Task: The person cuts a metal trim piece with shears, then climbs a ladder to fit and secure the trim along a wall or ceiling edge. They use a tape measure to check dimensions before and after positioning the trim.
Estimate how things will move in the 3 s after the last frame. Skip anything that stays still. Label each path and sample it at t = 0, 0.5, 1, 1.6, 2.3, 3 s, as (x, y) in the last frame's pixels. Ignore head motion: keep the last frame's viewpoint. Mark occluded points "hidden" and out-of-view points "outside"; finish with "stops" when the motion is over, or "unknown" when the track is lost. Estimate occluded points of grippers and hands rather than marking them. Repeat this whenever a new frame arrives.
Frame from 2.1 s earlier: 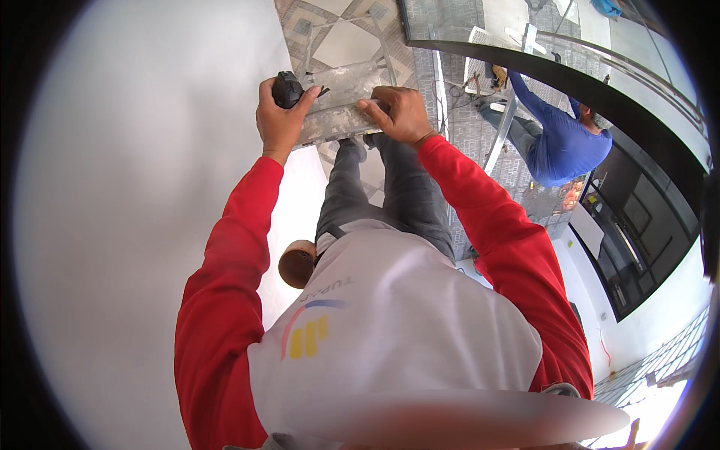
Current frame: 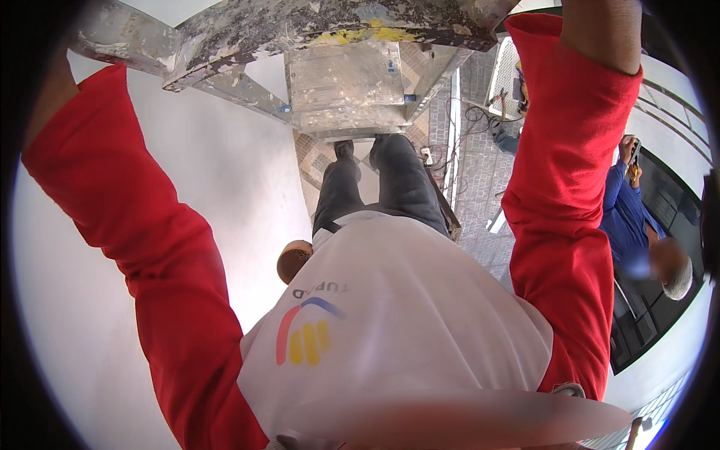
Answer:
black tape measure: hidden hidden (174, 136) (253, 109) (255, 108) (379, 141)

